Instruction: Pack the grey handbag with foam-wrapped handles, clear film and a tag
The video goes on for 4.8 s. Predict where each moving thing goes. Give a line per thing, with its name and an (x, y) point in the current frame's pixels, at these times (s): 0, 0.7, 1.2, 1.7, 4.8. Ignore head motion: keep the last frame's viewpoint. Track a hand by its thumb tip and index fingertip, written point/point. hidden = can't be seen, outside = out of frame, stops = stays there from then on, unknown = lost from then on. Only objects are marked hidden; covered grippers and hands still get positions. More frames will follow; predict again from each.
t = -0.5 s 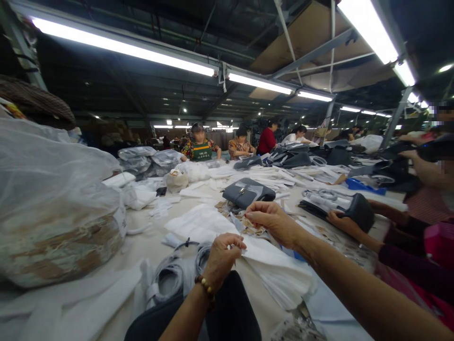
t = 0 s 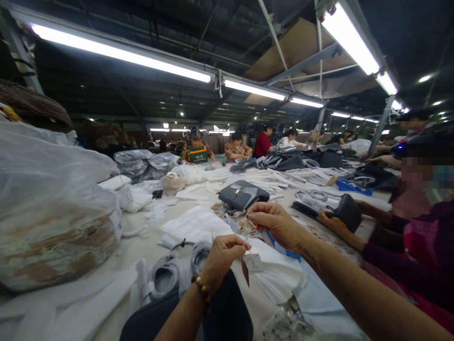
brown paper hang tag with string: (249, 265) (242, 272) (230, 271) (230, 293) (190, 235)
left hand: (246, 249)/(251, 250) (249, 223)/(240, 238) (225, 216)/(230, 236) (223, 218)/(221, 231) (183, 238)/(182, 232)
right hand: (249, 218)/(249, 220) (250, 259)/(244, 242) (242, 264)/(250, 268) (230, 280)/(241, 278) (196, 233)/(197, 235)

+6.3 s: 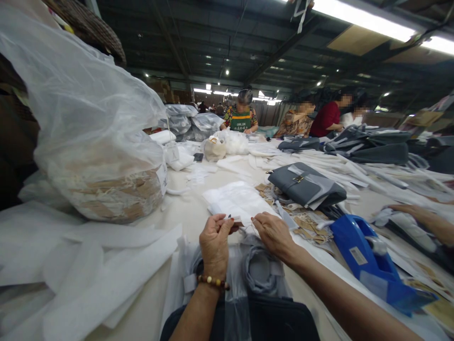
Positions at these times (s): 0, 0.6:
brown paper hang tag with string: (238, 225) (256, 205)
left hand: (232, 218)/(226, 217) (226, 223)/(215, 210)

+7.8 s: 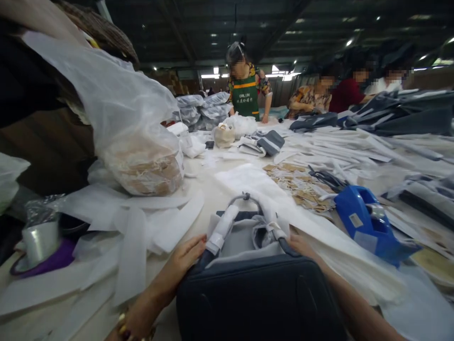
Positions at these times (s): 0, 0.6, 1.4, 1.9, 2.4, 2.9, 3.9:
grey handbag with foam-wrapped handles: (252, 284) (255, 273) (257, 272) (258, 282) (267, 281) (265, 283) (268, 285)
left hand: (206, 244)/(209, 239) (220, 223)/(215, 234) (216, 282)/(201, 255) unknown
right hand: (278, 234)/(277, 238) (273, 225)/(274, 233) (284, 243)/(284, 247) (308, 262)/(309, 268) (307, 284)/(305, 288) (306, 282)/(306, 285) (303, 286)/(299, 279)

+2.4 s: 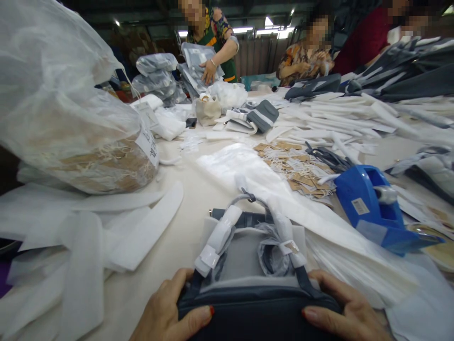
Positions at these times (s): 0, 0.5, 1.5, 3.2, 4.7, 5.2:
grey handbag with foam-wrapped handles: (255, 303) (252, 307) (257, 313) (236, 316) (257, 308) (220, 289)
left hand: (209, 295)/(201, 285) (217, 243)/(219, 251) (213, 296)/(217, 250) (192, 337)/(183, 272) (224, 286)/(219, 272) unknown
right hand: (307, 307)/(302, 302) (305, 304)/(303, 298) (303, 316)/(297, 297) unknown

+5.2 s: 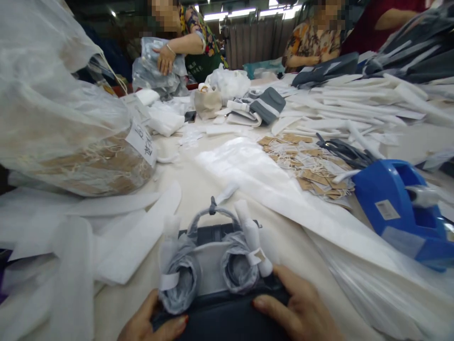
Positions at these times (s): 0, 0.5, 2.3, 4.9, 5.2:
grey handbag with foam-wrapped handles: (221, 311) (220, 312) (236, 261) (235, 273) (228, 278)
right hand: (263, 299)/(263, 288) (277, 304)/(267, 280) (301, 223)/(298, 212) unknown

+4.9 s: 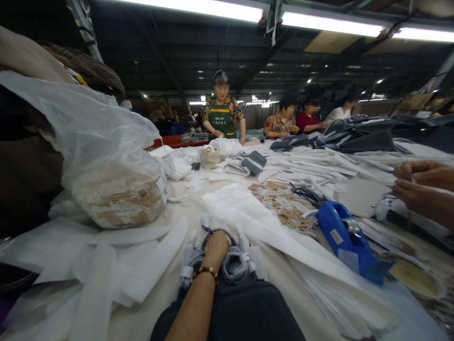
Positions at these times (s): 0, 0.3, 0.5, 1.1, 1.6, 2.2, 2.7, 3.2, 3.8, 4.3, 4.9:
grey handbag with foam-wrapped handles: (231, 305) (225, 306) (233, 297) (221, 273) (226, 289) (216, 304) (219, 311) (220, 327) outside outside outside
clear film strip: (206, 222) (206, 222) (206, 222) (206, 222) (206, 222) (211, 223) (228, 243) (226, 303) (228, 312) (230, 310) (230, 309)
left hand: (228, 241)/(224, 243) (226, 239)/(222, 241) (220, 238)/(223, 243) (215, 239)/(218, 230) (218, 240)/(224, 245) (214, 237)/(216, 226) (206, 275)/(206, 250) (205, 323)/(213, 297) (214, 339)/(227, 328) outside/(229, 333) outside/(229, 339)

